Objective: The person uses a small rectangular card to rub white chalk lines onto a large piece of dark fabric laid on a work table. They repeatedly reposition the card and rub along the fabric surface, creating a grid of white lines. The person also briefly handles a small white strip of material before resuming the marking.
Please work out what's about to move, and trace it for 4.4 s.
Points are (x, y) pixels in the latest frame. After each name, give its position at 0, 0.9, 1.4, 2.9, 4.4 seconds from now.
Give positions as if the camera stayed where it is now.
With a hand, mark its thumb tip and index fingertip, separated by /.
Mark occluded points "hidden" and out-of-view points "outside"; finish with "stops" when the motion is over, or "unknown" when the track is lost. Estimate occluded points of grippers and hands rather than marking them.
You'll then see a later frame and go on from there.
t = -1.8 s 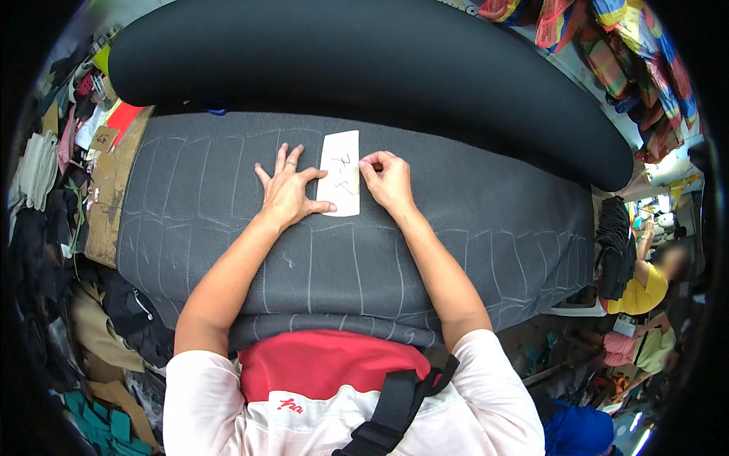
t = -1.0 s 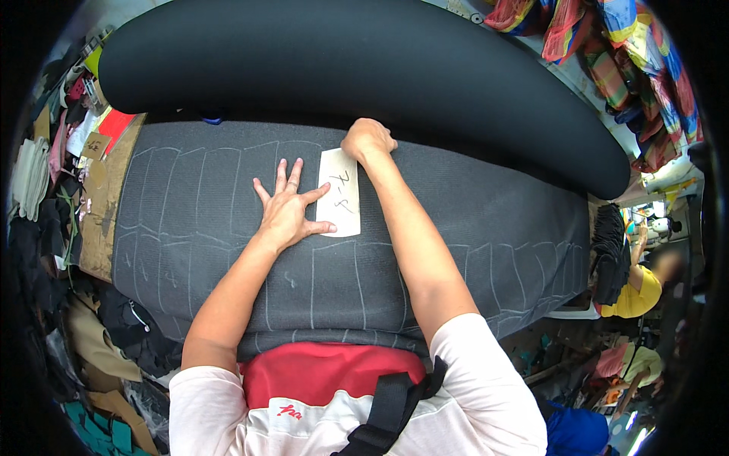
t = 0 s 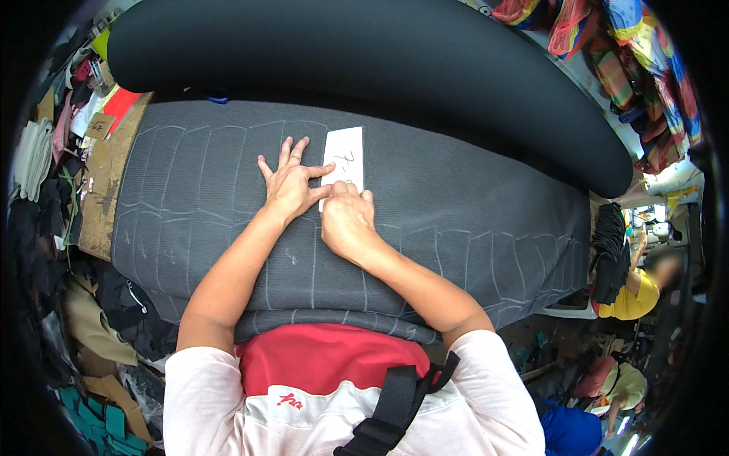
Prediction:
cardboard template with white and brown sides: (344, 169) (402, 137) (387, 176) hidden (236, 190)
small white chalk piece: hidden hidden (402, 150) hidden (216, 196)
left hand: (333, 194)/(328, 169) (371, 136)/(378, 133) (372, 203)/(373, 158) unknown
right hand: (331, 214)/(332, 201) (446, 159)/(442, 157) (401, 149)/(401, 148) (376, 212)/(381, 211) (215, 207)/(214, 197)

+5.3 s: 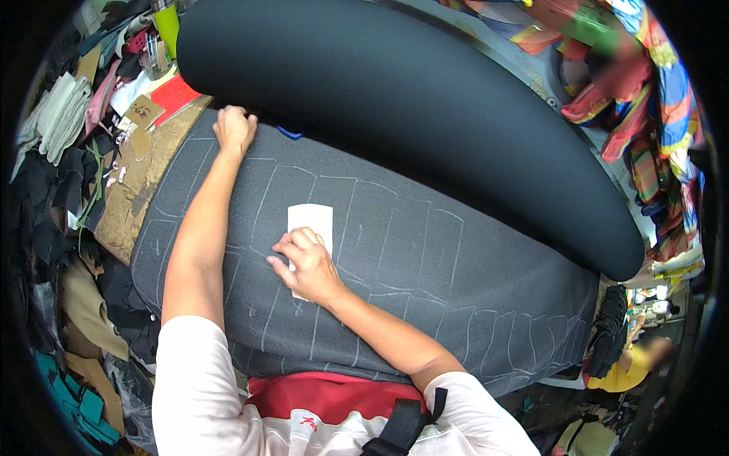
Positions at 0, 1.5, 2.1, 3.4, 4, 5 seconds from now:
cardboard template with white and brown sides: (310, 242) (342, 252) stops
small white chalk piece: hidden (500, 246) (489, 247) (482, 242) (479, 245) (483, 239)
left hand: (259, 115)/(249, 116) (490, 249)/(498, 229) (478, 247)/(486, 212) (479, 241)/(480, 194) (475, 244)/(479, 239) (452, 214)/(458, 211)
right hand: (278, 256)/(281, 247) (497, 252)/(508, 242) (487, 255)/(498, 248) (481, 254)/(488, 239) (479, 252)/(483, 231) (485, 240)/(485, 226)

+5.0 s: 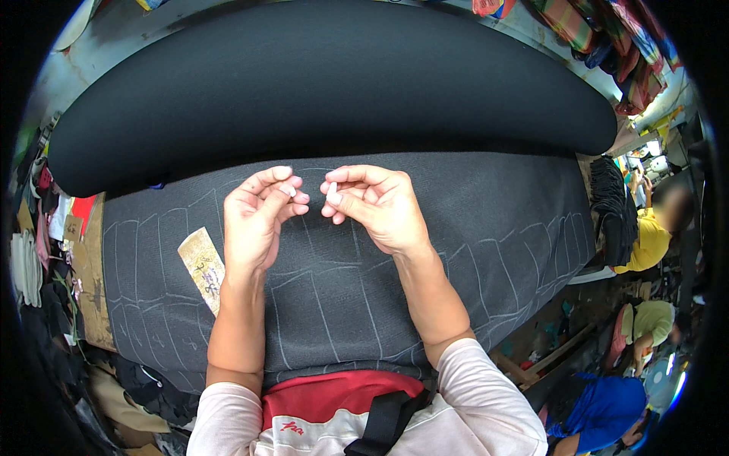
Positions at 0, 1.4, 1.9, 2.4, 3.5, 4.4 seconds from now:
cardboard template with white and brown sides: (204, 270) (204, 270) (204, 270) (204, 270) (204, 270) (159, 326)
small white chalk piece: (333, 190) (329, 193) (376, 167) (411, 154) (305, 216) (340, 222)
thin white paper strip: (292, 192) (315, 198) (316, 186) (78, 217) hidden hidden
left hand: (284, 183)/(293, 175) (308, 190)/(313, 194) (260, 189)/(271, 196) (79, 221)/(83, 215) (125, 247)/(106, 235) (171, 298)/(153, 269)
right hand: (336, 191)/(328, 174) (324, 196)/(322, 186) (365, 166)/(361, 164) (407, 147)/(405, 147) (306, 222)/(306, 216) (338, 222)/(339, 222)

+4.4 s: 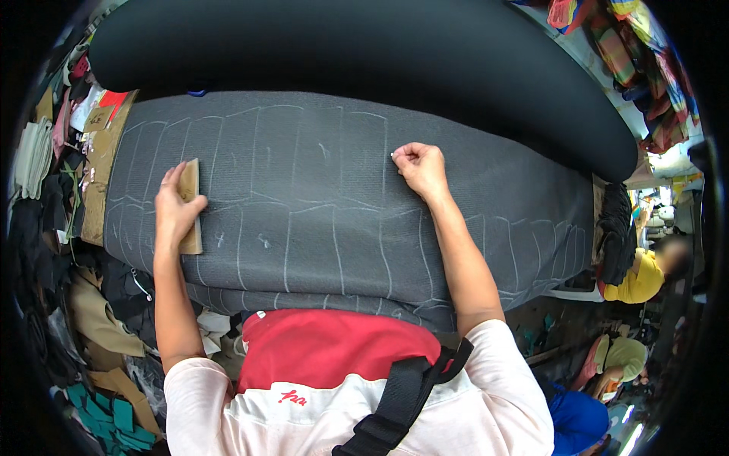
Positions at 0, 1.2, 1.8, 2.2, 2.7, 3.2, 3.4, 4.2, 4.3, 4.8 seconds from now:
cardboard template with white and brown sides: (190, 205) (416, 161) (406, 165) (407, 162) (407, 161) (420, 163) (477, 132) (438, 171) (440, 168) (440, 163)
small white chalk piece: (393, 155) (434, 151) (398, 120) (405, 157) (412, 208) (463, 170) (502, 159) hidden hidden hidden
left hand: (198, 194)/(185, 161) (361, 166)/(367, 148) (391, 201)/(391, 150) (392, 202)/(390, 150) (388, 196)/(388, 143) (411, 137)/(418, 110) (447, 148)/(461, 145) (428, 199)/(431, 163) stops
right hand: (391, 154)/(391, 154) (429, 152)/(433, 137) (404, 118)/(401, 112) (415, 115)/(414, 114) (414, 206)/(411, 206) (466, 173)/(466, 169) (497, 158)/(494, 156) (424, 123)/(422, 122) (435, 124)/(435, 124) (454, 190)/(453, 193)

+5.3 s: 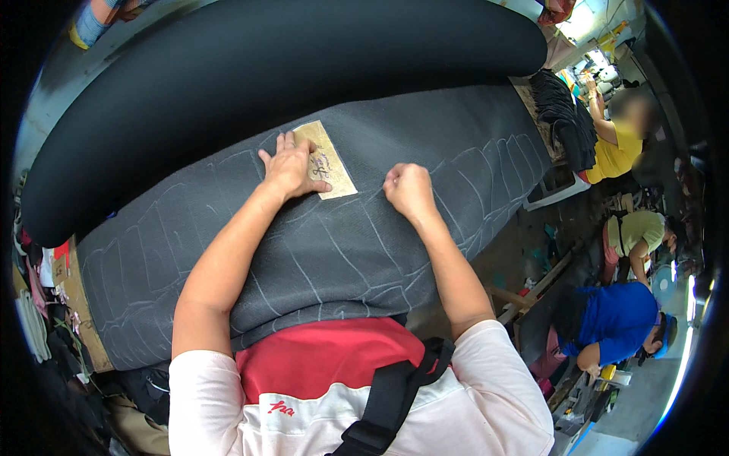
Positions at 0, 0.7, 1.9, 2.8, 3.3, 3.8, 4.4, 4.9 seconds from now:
cardboard template with white and brown sides: (322, 160) (324, 159) (361, 154) (358, 150) (392, 142) (381, 136) (373, 132) (386, 136)
small white chalk piece: hidden hidden hidden hidden (427, 146) (402, 130) hidden hidden
left hand: (325, 191)/(310, 144) (315, 164)/(310, 116) (368, 182)/(351, 147) (358, 170)/(345, 140) (402, 174)/(404, 155) (397, 168)/(384, 134) stops
right hand: (385, 180)/(388, 178) (385, 175)/(387, 170) (339, 116)/(341, 115) (385, 176)/(387, 175) (427, 145)/(426, 145) (404, 129)/(405, 128) (379, 102)/(385, 102) (418, 167)/(418, 166)

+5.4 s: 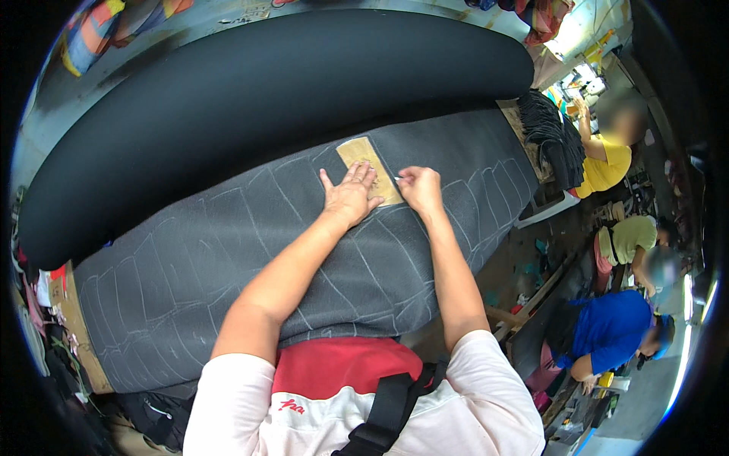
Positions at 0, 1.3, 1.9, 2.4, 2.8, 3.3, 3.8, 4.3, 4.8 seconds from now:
cardboard template with white and brown sides: (369, 172) (110, 346) (110, 342) (112, 343) (69, 326) (51, 326) stops
small white chalk piece: (398, 178) (242, 223) (187, 263) (149, 300) (151, 301) (149, 301) (152, 290) hidden hidden
small plain cardboard template: hidden hidden hidden (65, 309) (65, 309) (65, 309) (135, 402) (165, 370) (191, 346)
left hand: (378, 200)/(369, 172) (124, 336)/(112, 342) (129, 331)/(120, 335) (139, 324)/(119, 323) (93, 324)/(76, 317) (75, 300)/(76, 317) (141, 396)/(146, 391) (189, 365)/(187, 355) (200, 330)/(198, 322)
right hand: (402, 179)/(402, 174) (246, 220)/(247, 218) (185, 261)/(188, 259) (151, 299)/(151, 297) (153, 299)/(152, 297) (152, 300)/(150, 298) (159, 284)/(154, 288) (446, 212)/(469, 207) (446, 228)/(471, 229)

